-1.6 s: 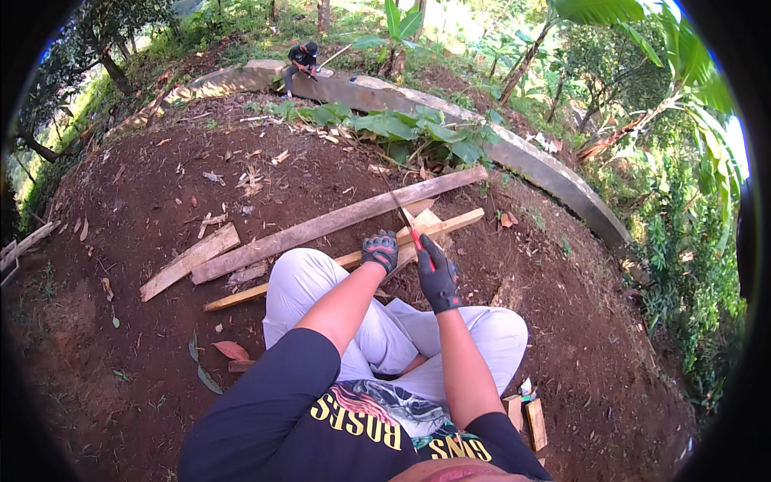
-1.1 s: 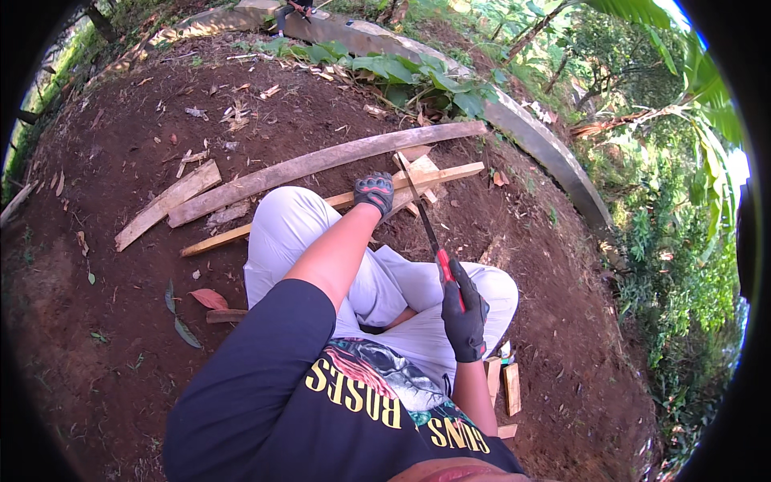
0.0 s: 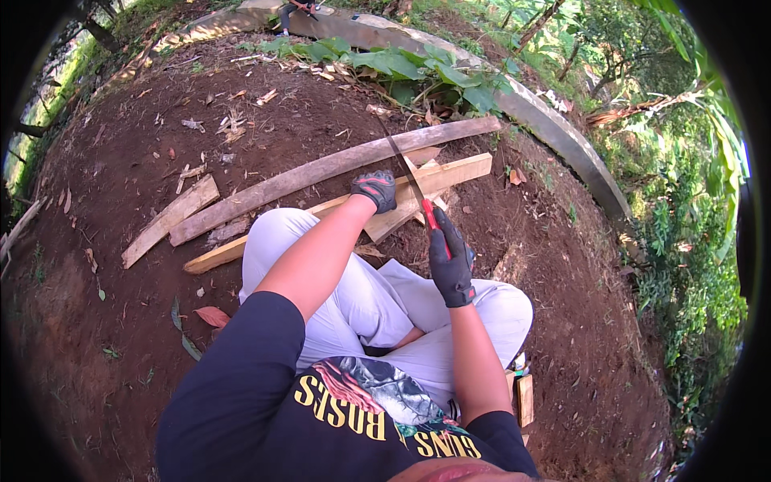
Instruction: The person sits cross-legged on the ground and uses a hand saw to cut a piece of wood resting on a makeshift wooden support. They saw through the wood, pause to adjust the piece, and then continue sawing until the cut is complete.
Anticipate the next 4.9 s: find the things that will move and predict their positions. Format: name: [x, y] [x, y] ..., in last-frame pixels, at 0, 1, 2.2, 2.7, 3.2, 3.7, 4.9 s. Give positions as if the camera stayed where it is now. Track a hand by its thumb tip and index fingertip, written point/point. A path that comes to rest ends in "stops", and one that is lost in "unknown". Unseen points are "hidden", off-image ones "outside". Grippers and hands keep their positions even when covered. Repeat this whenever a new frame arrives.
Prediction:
red-handled hand saw: [419, 195] [434, 225] [401, 160] [438, 240] [397, 159] [437, 231] [399, 159]
right hand: [436, 232]/[437, 211] [459, 266]/[459, 247] [421, 192]/[422, 175] [464, 290]/[464, 271] [417, 190]/[417, 175] [462, 279]/[462, 258] [420, 190]/[422, 172]

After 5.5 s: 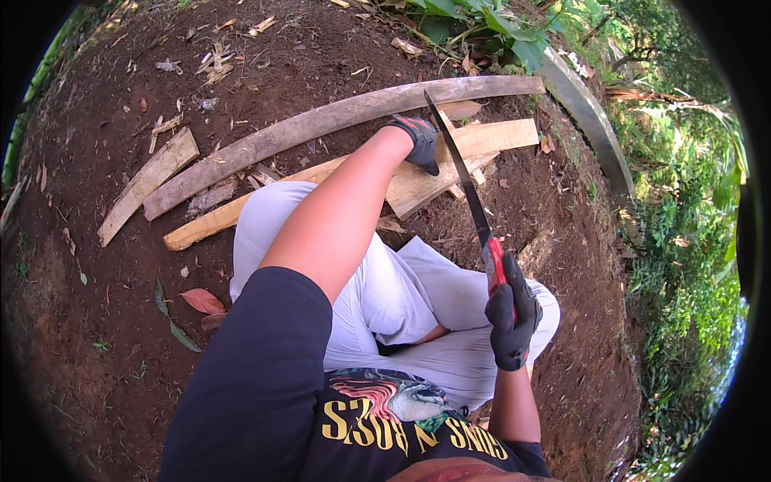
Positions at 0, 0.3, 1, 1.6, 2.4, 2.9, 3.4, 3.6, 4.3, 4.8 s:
red-handled hand saw: [479, 219] [443, 109] [463, 177] [479, 221] [467, 178] [446, 129] [481, 224] [464, 176] [477, 218] [434, 99]
right hand: [504, 282]/[506, 254] [463, 148]/[465, 127] [488, 228]/[490, 202] [506, 280]/[509, 251] [495, 232]/[496, 208] [472, 179]/[473, 156] [503, 285]/[503, 260] [490, 235]/[492, 210] [498, 279]/[497, 256] [457, 135]/[457, 115]

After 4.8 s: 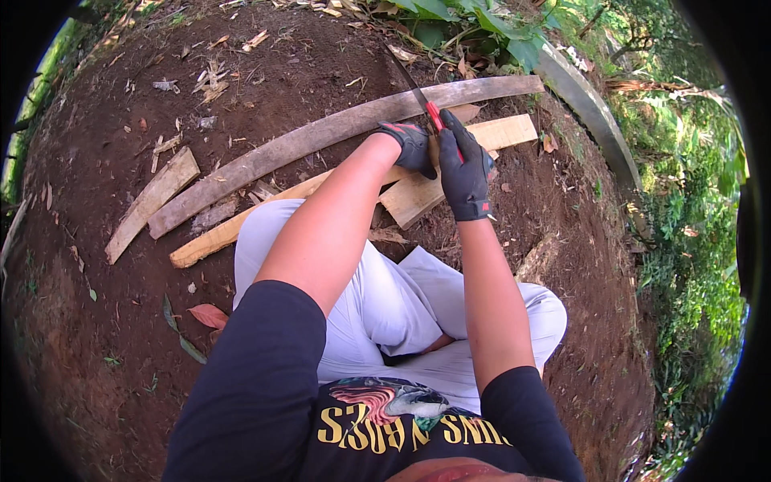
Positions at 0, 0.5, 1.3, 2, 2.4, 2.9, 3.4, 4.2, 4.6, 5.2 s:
red-handled hand saw: [426, 106] [487, 241] [472, 208] [442, 135] [473, 215] [441, 104] [494, 159] [472, 170] [494, 238] [469, 186]
long light yellow wooden plank: [342, 176] [346, 175] [346, 178] [345, 178] [344, 177] [345, 180] [365, 175] [365, 172] [364, 179] [362, 181]
left hand: [431, 180]/[419, 159] [431, 179]/[412, 155] [432, 183]/[413, 159] [435, 183]/[418, 158] [433, 182]/[415, 158] [429, 187]/[424, 150] [432, 170]/[427, 144] [432, 163]/[419, 155] [433, 166]/[425, 163] [432, 163]/[427, 157]
right hand: [452, 141]/[452, 121] [516, 307]/[517, 277] [500, 260]/[499, 233] [474, 182]/[471, 160] [504, 272]/[503, 244] [484, 142]/[479, 121] [521, 232]/[521, 202] [501, 226]/[499, 198] [524, 304]/[525, 272] [500, 249]/[498, 223]

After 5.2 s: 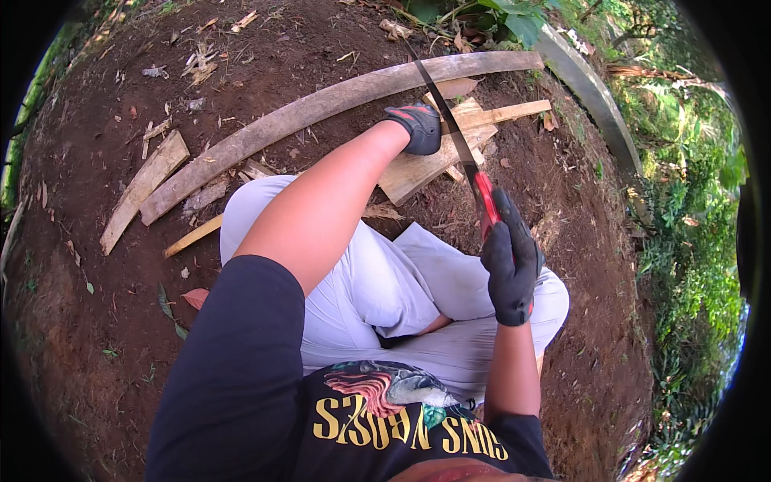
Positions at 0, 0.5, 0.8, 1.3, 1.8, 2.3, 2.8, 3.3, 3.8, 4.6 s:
red-handled hand saw: [466, 159] [451, 118] [464, 153] [460, 148] [483, 210] [439, 96] [489, 229] [445, 139] [469, 180] [477, 177]
long light yellow wooden plank: [354, 157] [358, 156] [353, 153] [352, 154] [350, 152] [351, 152] [350, 153] [341, 154] [374, 161] [369, 151]
left hand: [427, 137]/[422, 132] [430, 140]/[426, 135] [423, 134]/[419, 131] [423, 135]/[421, 131] [420, 134]/[416, 132] [425, 138]/[423, 134] [421, 137]/[417, 132] [404, 125]/[401, 115] [420, 151]/[412, 146] [434, 162]/[420, 135]
right hand: [500, 227]/[498, 199] [482, 175]/[480, 148] [494, 220]/[496, 190] [492, 213]/[491, 184] [511, 285]/[514, 252] [469, 148]/[469, 122] [519, 312]/[520, 280] [481, 186]/[479, 162] [491, 246]/[493, 219] [497, 244]/[503, 214]

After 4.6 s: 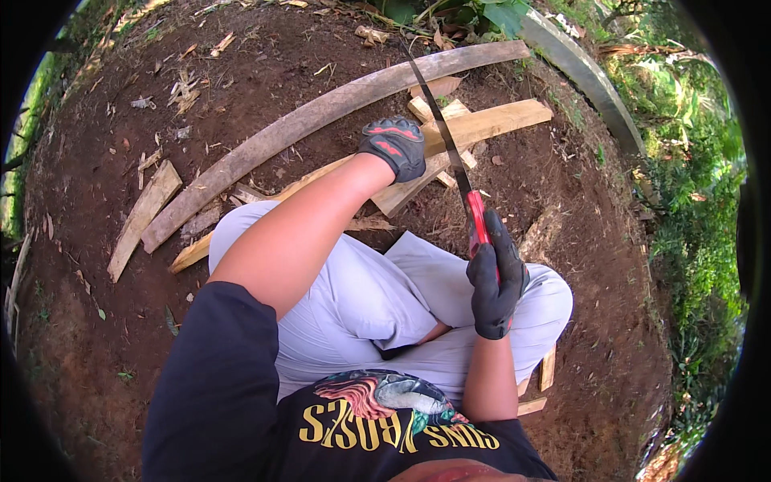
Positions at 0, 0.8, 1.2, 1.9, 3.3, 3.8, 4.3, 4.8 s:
red-handled hand saw: [463, 181] [463, 135] [487, 190] [480, 169] [500, 195] [478, 158] [470, 137] [519, 229]
left hand: [420, 168]/[404, 142] [440, 167]/[411, 117] [441, 161]/[412, 125] [444, 167]/[416, 131] [429, 147]/[420, 133] [428, 144]/[418, 134] stops
right hand: [489, 248]/[492, 217] [494, 188]/[493, 163] [518, 252]/[517, 224] [516, 224]/[514, 198] [540, 249]/[536, 221] [515, 213]/[512, 186] [512, 182]/[509, 158] [562, 287]/[559, 253]

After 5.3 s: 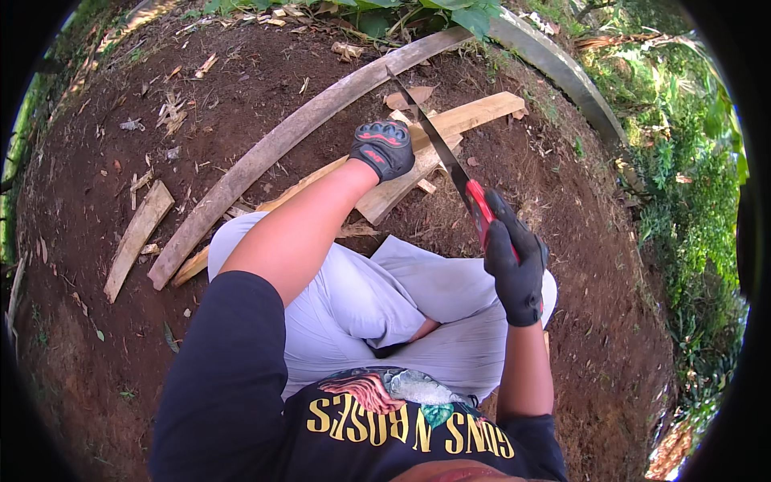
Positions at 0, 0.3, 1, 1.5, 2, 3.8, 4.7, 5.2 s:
red-handled hand saw: [459, 177] [501, 238] [449, 159] [460, 182] [503, 257] [452, 164] [472, 212] [481, 215]
long light yellow wooden plank: [345, 165] [356, 173] [353, 176] [358, 173] [352, 170] [350, 176] [350, 175] [349, 182]
left hand: [403, 147]/[397, 142] [412, 161]/[407, 156] [412, 161]/[405, 159] [410, 164]/[404, 161] [407, 160]/[400, 156] [413, 163]/[407, 160] [409, 162]/[404, 159] [412, 168]/[407, 162]
right hand: [500, 227]/[495, 205] [545, 299]/[542, 269] [487, 205]/[485, 181] [503, 231]/[499, 207] [540, 321]/[537, 290] [495, 204]/[492, 179] [515, 272]/[508, 246] [536, 257]/[527, 231]

